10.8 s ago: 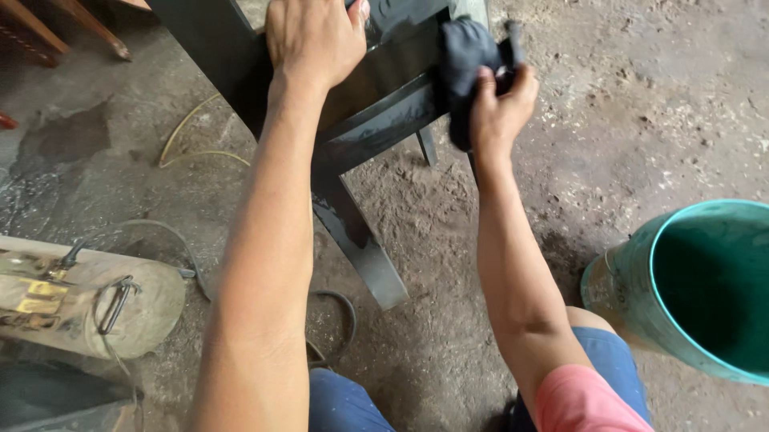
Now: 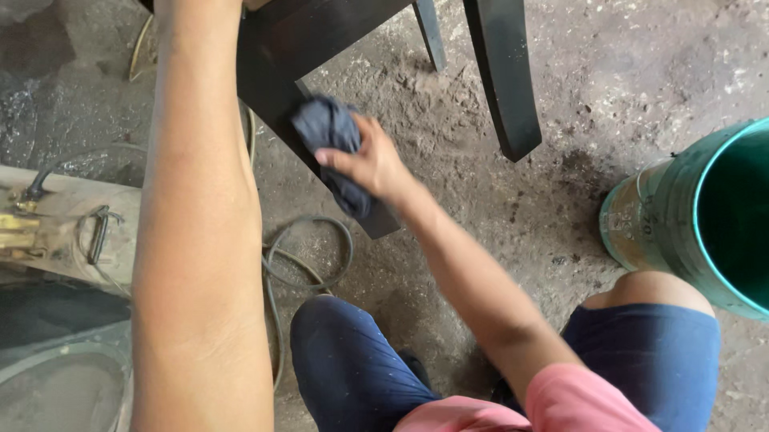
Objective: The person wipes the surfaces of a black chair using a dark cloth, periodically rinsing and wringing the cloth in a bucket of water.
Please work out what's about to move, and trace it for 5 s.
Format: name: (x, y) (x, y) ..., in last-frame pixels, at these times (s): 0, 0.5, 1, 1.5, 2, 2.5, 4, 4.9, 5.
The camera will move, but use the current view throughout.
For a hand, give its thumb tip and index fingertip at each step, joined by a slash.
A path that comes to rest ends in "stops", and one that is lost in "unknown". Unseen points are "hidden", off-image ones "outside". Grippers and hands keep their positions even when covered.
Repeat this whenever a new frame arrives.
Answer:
black wooden chair: hidden hidden hidden outside (391, 92) (342, 115) (350, 135) stops
dark gray cloth: (333, 146) (447, 129) (445, 1) (501, 164) (492, 225) (475, 258) (408, 258) (346, 304) (335, 302)
right hand: (334, 166)/(353, 127) (450, 156)/(442, 124) (452, 27)/outside (507, 150)/(517, 102) (489, 224)/(504, 182) (473, 281)/(490, 208) (529, 185)/(513, 198) (376, 274)/(368, 203) (370, 252)/(357, 195)

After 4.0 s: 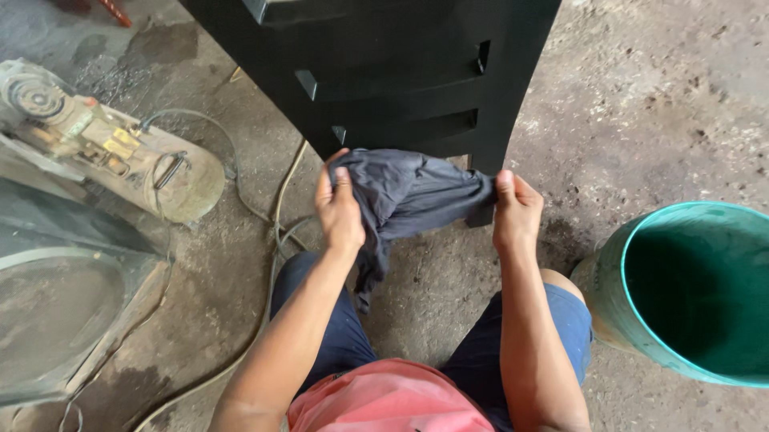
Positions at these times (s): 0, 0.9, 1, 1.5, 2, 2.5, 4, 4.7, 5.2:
dark gray cloth: (402, 198) (350, 221) (343, 218) (327, 180) (333, 198) (323, 198) (321, 179) (322, 174) (324, 147)
left hand: (352, 169)/(356, 151) (297, 177)/(301, 173) (288, 171)/(295, 172) (270, 145)/(278, 145) (312, 157)/(299, 132) (291, 156)/(279, 135) (287, 146)/(289, 144) (283, 139)/(285, 137) (272, 111)/(268, 106)
right hand: (497, 177)/(488, 190) (378, 203)/(390, 162) (379, 195)/(384, 161) (387, 138)/(382, 136) (335, 167)/(339, 150) (338, 162)/(328, 145) (336, 145)/(342, 82) (317, 140)/(328, 104) (320, 147)/(363, 55)

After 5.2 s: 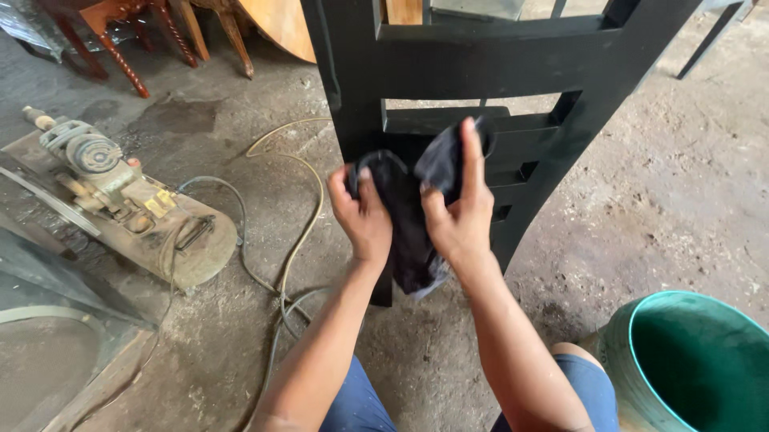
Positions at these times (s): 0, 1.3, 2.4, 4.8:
black wooden chair: (463, 120) (491, 113) (481, 165) (394, 156)
dark gray cloth: (415, 204) (509, 275) (542, 182) (427, 240)
left hand: (367, 173)/(360, 170) (499, 156)/(492, 144) (458, 197)/(385, 156) (315, 29)/(259, 23)
right hand: (419, 203)/(467, 134) (509, 261)/(534, 244) (531, 180)/(561, 164) (416, 250)/(425, 219)

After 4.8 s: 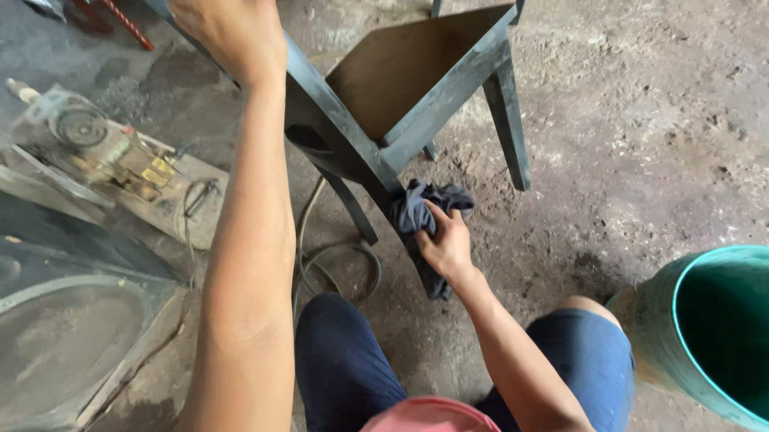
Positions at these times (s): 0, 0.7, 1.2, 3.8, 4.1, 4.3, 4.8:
black wooden chair: (379, 126) (382, 119) (374, 120) hidden (344, 129) (349, 116) (348, 130)
dark gray cloth: (427, 216) (405, 180) (500, 79) (492, 102) (492, 147) (502, 75) (670, 111)
left hand: outside outside (249, 18)/outside unknown
right hand: (415, 228)/(424, 192) (393, 199)/(408, 144) (507, 67)/(544, 41) (504, 129)/(496, 113) (509, 149)/(489, 142) (527, 119)/(498, 103) (646, 95)/(674, 52)

